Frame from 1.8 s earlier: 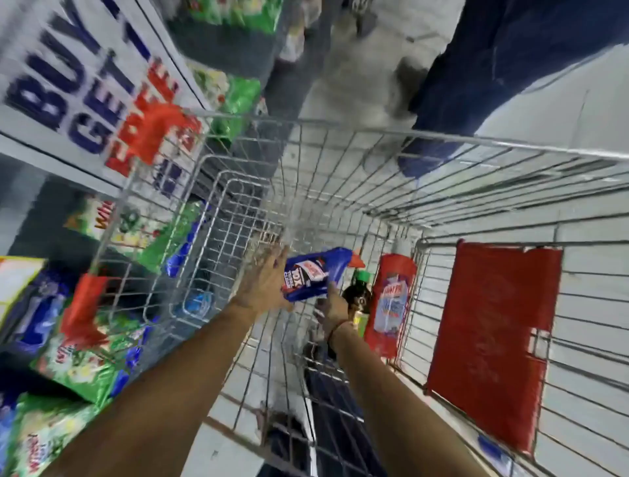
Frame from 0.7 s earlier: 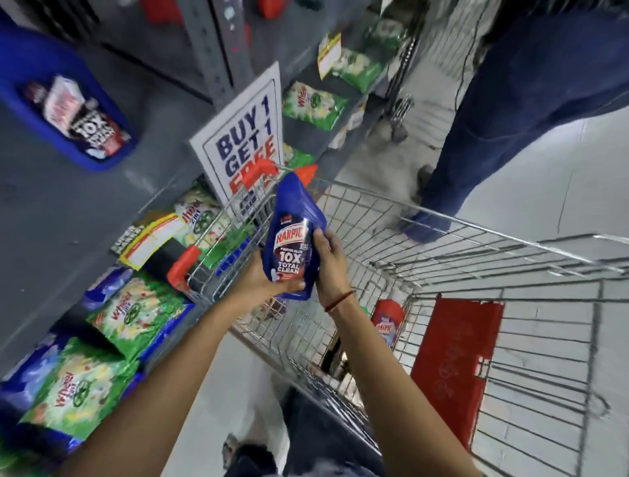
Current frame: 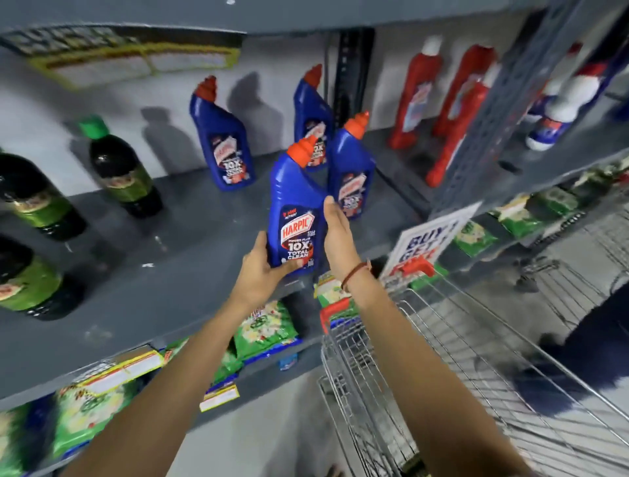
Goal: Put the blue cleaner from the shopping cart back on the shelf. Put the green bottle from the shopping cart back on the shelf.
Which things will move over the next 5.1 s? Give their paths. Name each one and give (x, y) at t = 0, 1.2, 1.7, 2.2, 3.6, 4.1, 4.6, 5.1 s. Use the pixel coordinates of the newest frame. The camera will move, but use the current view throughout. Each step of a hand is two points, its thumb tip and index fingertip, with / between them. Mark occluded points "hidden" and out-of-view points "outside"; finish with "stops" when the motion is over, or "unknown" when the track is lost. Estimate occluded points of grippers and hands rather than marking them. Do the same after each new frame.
blue Harpic bottle with orange cap: (297, 213) (267, 197) stops
dark Sunny bottle with green cap: outside outside outside (388, 463) (301, 297) (149, 238) (140, 239) (140, 239)
left hand: (303, 264)/(284, 240) (421, 393)/(422, 373) (440, 471)/(428, 451) (435, 475)/(422, 446) (306, 280)/(300, 287) (135, 248)/(131, 219) (130, 247)/(105, 237) (404, 397)/(410, 386)
right hand: (321, 201)/(315, 201) outside (397, 466)/outside (390, 458)/(407, 474) (275, 349)/(302, 325) (133, 292)/(165, 250) (191, 284)/(209, 246) (434, 442)/(440, 446)

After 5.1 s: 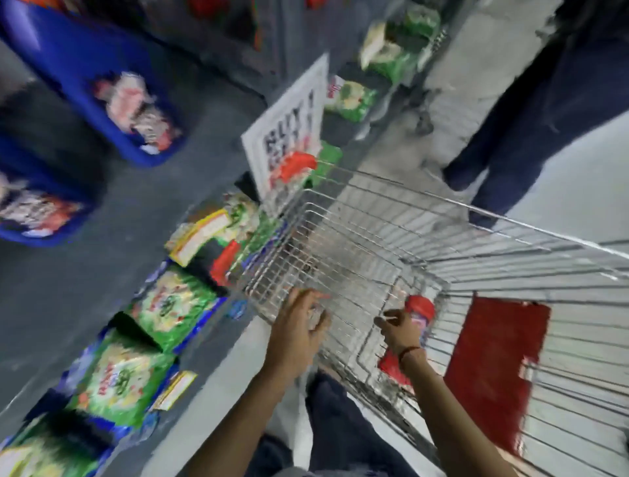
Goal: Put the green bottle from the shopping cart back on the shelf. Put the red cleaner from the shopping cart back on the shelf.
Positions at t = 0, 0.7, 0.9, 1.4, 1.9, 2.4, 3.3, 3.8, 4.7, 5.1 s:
red Harpic bottle with white cap: (410, 332) (409, 333) (406, 323) (402, 301) (400, 275) (346, 274) outside outside outside outside
left hand: (326, 313)/(329, 299) (394, 317)/(392, 316) (399, 309)/(396, 318) (390, 295)/(388, 301) (382, 271)/(380, 265) (320, 270)/(327, 263) outside outside outside outside
right hand: (374, 320)/(380, 319) (388, 355)/(394, 363) (384, 325)/(395, 338) (385, 315)/(402, 315) (377, 300)/(399, 287) (327, 309)/(353, 287) outside outside outside outside

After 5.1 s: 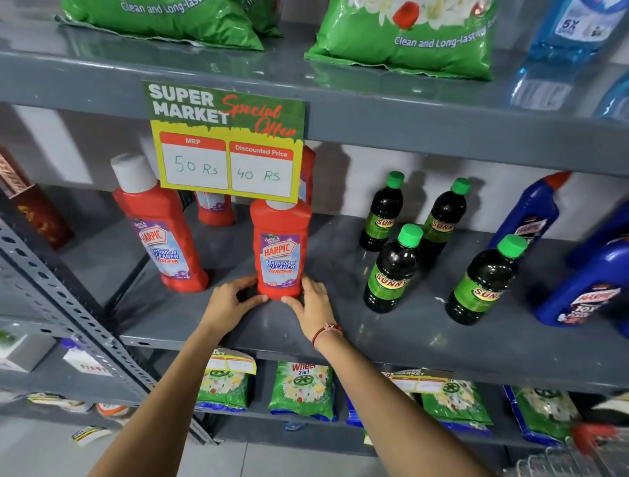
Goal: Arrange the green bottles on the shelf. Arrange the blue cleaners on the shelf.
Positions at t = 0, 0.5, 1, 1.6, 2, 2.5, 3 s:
dark Sunny bottle with green cap: (484, 283) (484, 283) (484, 283) (471, 281) (468, 283) (460, 281) (460, 281)
left hand: (267, 298)/(261, 276) (278, 322)/(259, 309) (453, 326)/(442, 296) (446, 317)/(442, 295) (448, 322)/(442, 299) (548, 339)/(528, 311) (555, 328)/(543, 308)
right hand: (285, 295)/(297, 279) (387, 338)/(389, 329) (467, 327)/(485, 299) (463, 319)/(476, 291) (464, 320)/(477, 293) (564, 332)/(589, 309) (563, 327)/(579, 302)

